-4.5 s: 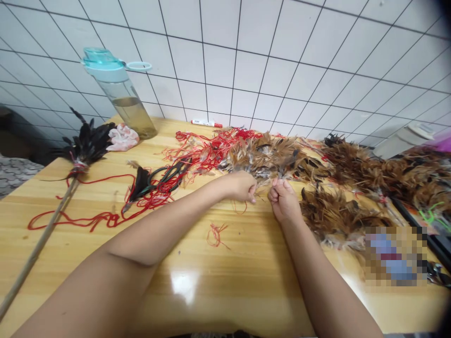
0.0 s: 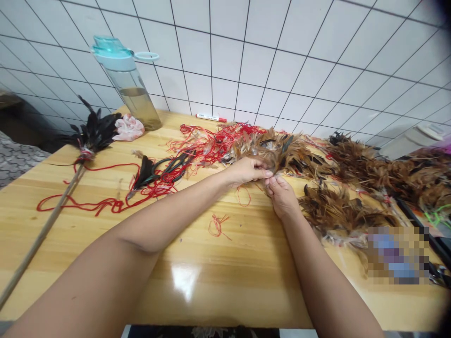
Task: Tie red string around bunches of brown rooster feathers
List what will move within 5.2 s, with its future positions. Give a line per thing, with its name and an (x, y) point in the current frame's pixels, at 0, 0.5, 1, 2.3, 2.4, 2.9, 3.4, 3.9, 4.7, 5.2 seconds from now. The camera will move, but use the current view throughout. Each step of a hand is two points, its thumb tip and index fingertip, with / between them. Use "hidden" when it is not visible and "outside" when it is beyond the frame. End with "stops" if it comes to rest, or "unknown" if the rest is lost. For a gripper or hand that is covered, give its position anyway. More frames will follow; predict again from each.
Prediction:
left hand: (274, 174)/(269, 176) (274, 183)/(272, 179) (274, 181)/(273, 183) (265, 167)/(258, 168) (265, 167)/(260, 169) (270, 171)/(265, 171) (269, 179)/(265, 173) (268, 174)/(264, 171) (269, 177)/(264, 170) (250, 181)/(249, 179)
right hand: (269, 177)/(268, 183) (281, 173)/(279, 178) (281, 173)/(277, 178) (278, 171)/(277, 177) (278, 171)/(275, 177) (272, 174)/(268, 180) (271, 174)/(267, 181) (264, 177)/(263, 184) (259, 181)/(260, 187) (274, 173)/(273, 179)

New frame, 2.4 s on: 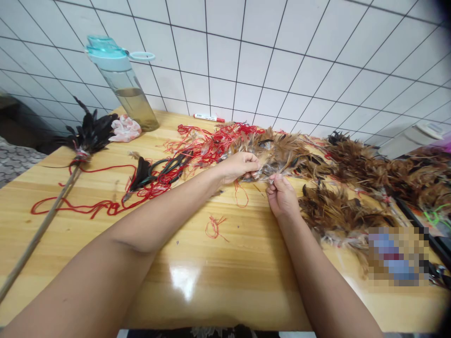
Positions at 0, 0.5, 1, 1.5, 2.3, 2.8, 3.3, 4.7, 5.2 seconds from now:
small bunch of brown rooster feathers: (279, 164) (275, 164) (272, 165) (270, 165) (269, 167) (274, 165) hidden (284, 162) (281, 163)
left hand: (263, 168)/(257, 169) (268, 171)/(263, 172) (267, 179)/(263, 173) (265, 174)/(261, 172) (267, 177)/(262, 171) (248, 182)/(247, 179) (249, 173)/(250, 174) (259, 183)/(258, 181) (243, 175)/(248, 178)
right hand: (276, 172)/(273, 178) (269, 175)/(266, 181) (269, 174)/(265, 181) (262, 178)/(261, 185) (256, 182)/(258, 187) (272, 174)/(271, 180) unknown

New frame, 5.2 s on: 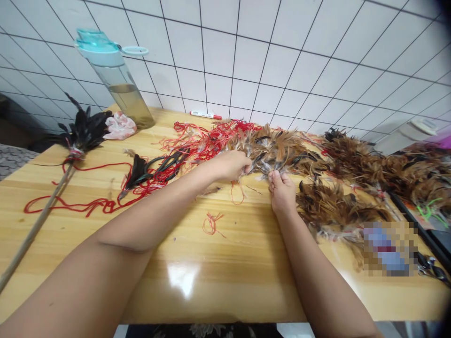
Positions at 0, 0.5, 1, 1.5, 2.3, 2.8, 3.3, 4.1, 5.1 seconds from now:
small bunch of brown rooster feathers: (278, 160) (272, 161) (269, 162) (268, 162) (280, 160) (279, 160) (280, 159) (287, 159) (281, 160)
left hand: (240, 172)/(245, 174) (244, 193)/(245, 196) (253, 173)/(254, 176) (257, 174)/(257, 175) (264, 179)/(265, 177) (269, 183)/(265, 179) (269, 178)/(265, 181) (258, 177)/(257, 176) (251, 188)/(250, 187)
right hand: (275, 168)/(271, 175) (269, 171)/(265, 177) (265, 173)/(261, 178) (257, 178)/(258, 185) (274, 168)/(273, 173) (273, 167)/(271, 173) (273, 167)/(272, 173) (283, 165)/(282, 170) (276, 167)/(275, 173)

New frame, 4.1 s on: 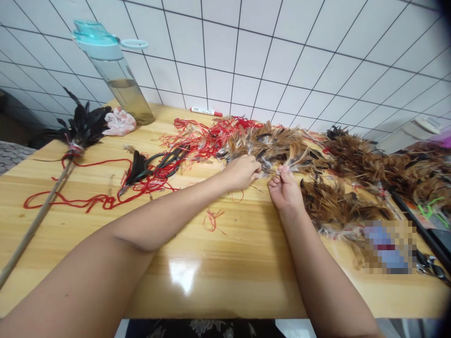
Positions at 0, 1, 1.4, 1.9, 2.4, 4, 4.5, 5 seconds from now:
small bunch of brown rooster feathers: (288, 157) (283, 158) (278, 158) (273, 159) (271, 159) (279, 158) (276, 158) (272, 158)
left hand: (258, 174)/(258, 173) (252, 186)/(250, 184) (256, 170)/(256, 171) (267, 167)/(261, 165) (264, 171)/(262, 169) (255, 166)/(251, 167) (251, 170)/(249, 171) (263, 167)/(261, 168)
right hand: (284, 162)/(283, 168) (277, 165)/(276, 171) (276, 165)/(275, 171) (269, 167)/(266, 173) (263, 170)/(262, 175) (276, 166)/(276, 172) unknown

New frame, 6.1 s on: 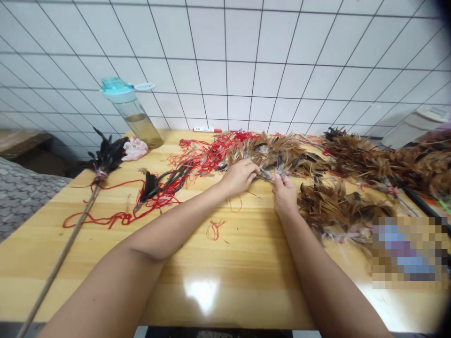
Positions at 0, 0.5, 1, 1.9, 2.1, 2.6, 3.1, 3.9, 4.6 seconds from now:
small bunch of brown rooster feathers: (280, 161) (277, 164) (274, 166) (256, 171) (254, 171) (255, 174) (266, 168) (257, 171) (256, 172)
left hand: (255, 173)/(260, 172) (258, 176)/(257, 177) (247, 182)/(240, 183) (251, 185)/(249, 182) (250, 185)/(249, 182) (251, 187)/(249, 184) (240, 198)/(238, 195) (249, 181)/(246, 179) (250, 184)/(247, 182)

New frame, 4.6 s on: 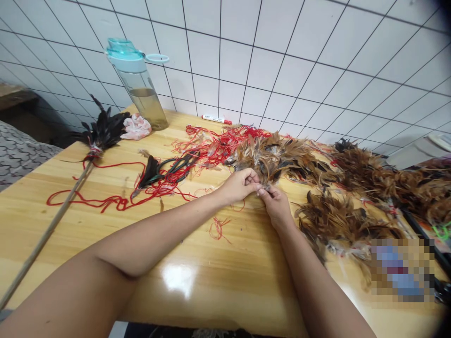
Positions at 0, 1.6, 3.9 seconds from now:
left hand: (261, 187)/(257, 184) (253, 178)/(253, 179) (256, 183)/(251, 183)

